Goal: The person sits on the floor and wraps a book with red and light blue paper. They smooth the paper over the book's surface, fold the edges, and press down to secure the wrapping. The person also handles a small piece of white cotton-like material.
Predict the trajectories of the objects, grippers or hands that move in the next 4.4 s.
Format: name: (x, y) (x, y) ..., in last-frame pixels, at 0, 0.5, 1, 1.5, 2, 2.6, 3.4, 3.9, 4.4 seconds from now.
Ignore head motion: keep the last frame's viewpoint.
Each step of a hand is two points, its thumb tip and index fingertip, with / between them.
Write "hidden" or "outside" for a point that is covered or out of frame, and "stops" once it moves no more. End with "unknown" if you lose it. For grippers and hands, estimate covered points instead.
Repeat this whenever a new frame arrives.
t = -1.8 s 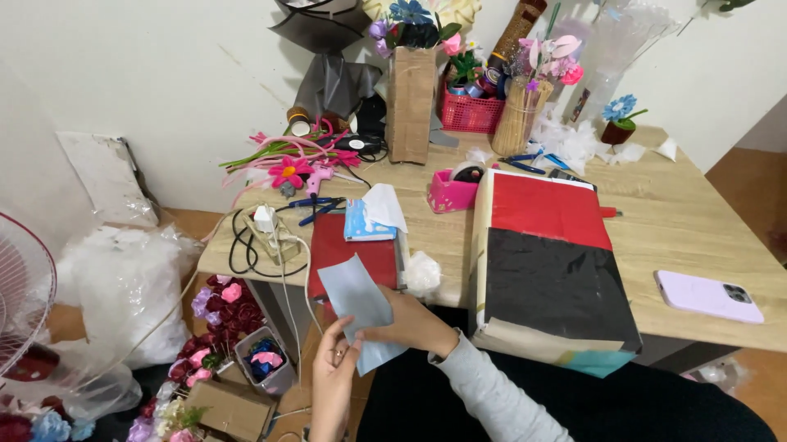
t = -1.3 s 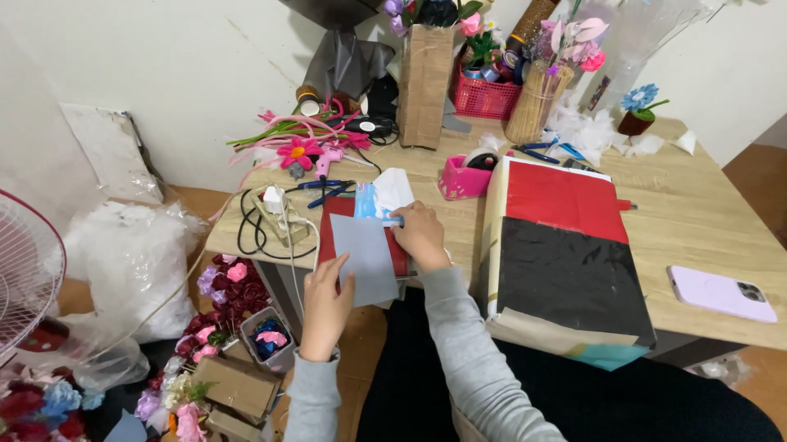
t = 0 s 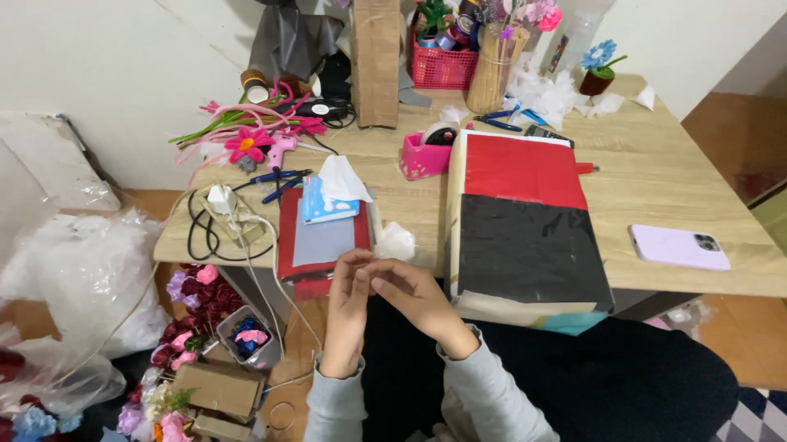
left hand: (361, 267)/(372, 255) (413, 298)/(455, 255) (443, 297)/(474, 267) (457, 300)/(473, 269) (473, 297)/(470, 282) (493, 297)/(486, 285) (489, 291)/(486, 293) (470, 289)/(473, 293) (460, 295)/(472, 289)
right hand: (373, 280)/(360, 274) (434, 305)/(432, 296) (455, 301)/(461, 302) (472, 297)/(471, 300) (495, 286)/(487, 290) (514, 286)/(493, 295) (511, 284)/(482, 284) (505, 282)/(489, 270) (474, 310)/(480, 301)

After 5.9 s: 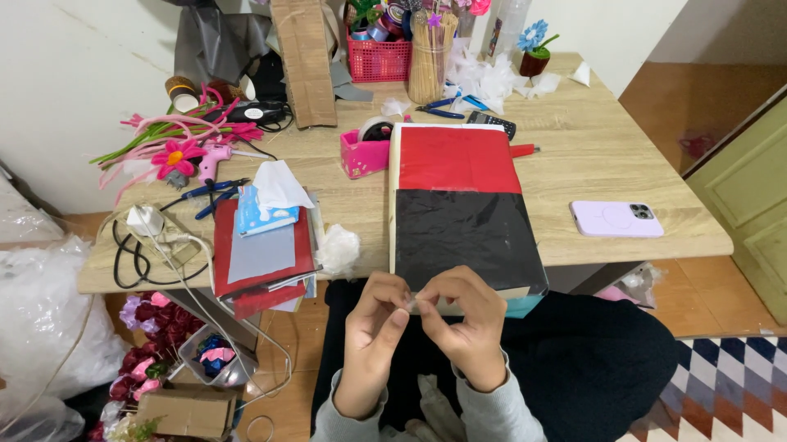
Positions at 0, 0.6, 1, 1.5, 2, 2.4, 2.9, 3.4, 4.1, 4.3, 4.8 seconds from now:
small piece of clear tape: (412, 302) (412, 307) (413, 308) (411, 305) (404, 303) (398, 307) (398, 303) (399, 302) (403, 305) (405, 310) (403, 321)
left hand: (403, 307)/(410, 312) (401, 308)/(408, 308) (401, 307)/(402, 303) (400, 311)/(399, 303) (392, 308)/(399, 311) (383, 304)/(389, 311) (388, 304)/(395, 307) (394, 302)/(400, 303) (395, 304)/(396, 304) (393, 304)/(377, 291) (393, 322)/(398, 315)
right hand: (418, 294)/(422, 303) (420, 298)/(422, 304) (421, 300)/(425, 304) (422, 295)/(427, 305) (410, 295)/(406, 297) (416, 302)/(404, 304) (398, 300)/(400, 300) (400, 298)/(403, 303) (401, 298)/(407, 302) (403, 301)/(412, 308) (394, 311)/(401, 318)

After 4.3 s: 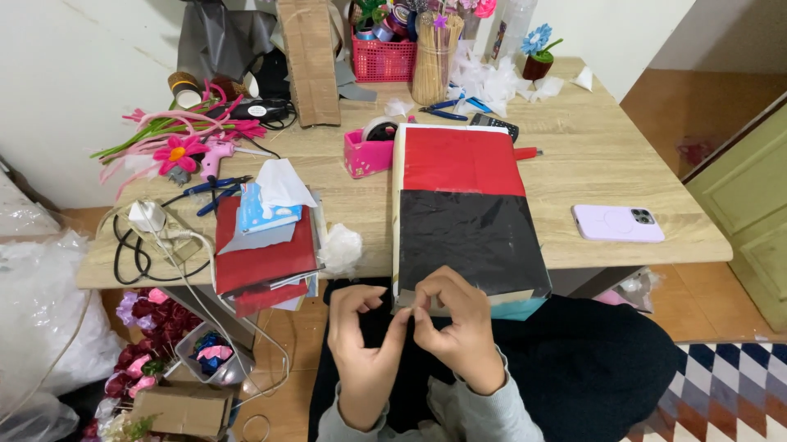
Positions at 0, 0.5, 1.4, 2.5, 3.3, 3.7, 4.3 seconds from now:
left hand: (400, 305)/(384, 292) (401, 324)/(406, 316) (344, 261)/(340, 242) (343, 272)/(338, 247) (413, 321)/(395, 304) (401, 322)/(390, 303) (392, 292)/(402, 275)
right hand: (412, 303)/(419, 310) (403, 313)/(409, 320) (418, 439)/(410, 438) (443, 431)/(433, 432) (511, 333)/(552, 299) (498, 342)/(556, 305) (501, 347)/(547, 311)

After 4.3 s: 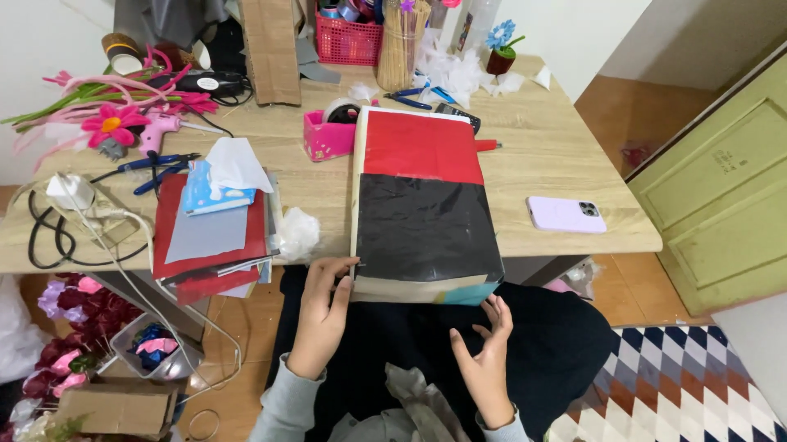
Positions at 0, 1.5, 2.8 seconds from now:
book wrapped in red, black and blue paper: (424, 204) (445, 234) (453, 292)
left hand: (346, 277)/(357, 260) (390, 354)/(363, 290) (470, 438)/(466, 369)
right hand: (455, 332)/(499, 297) (510, 346)/(556, 305) (536, 252)/(535, 222)

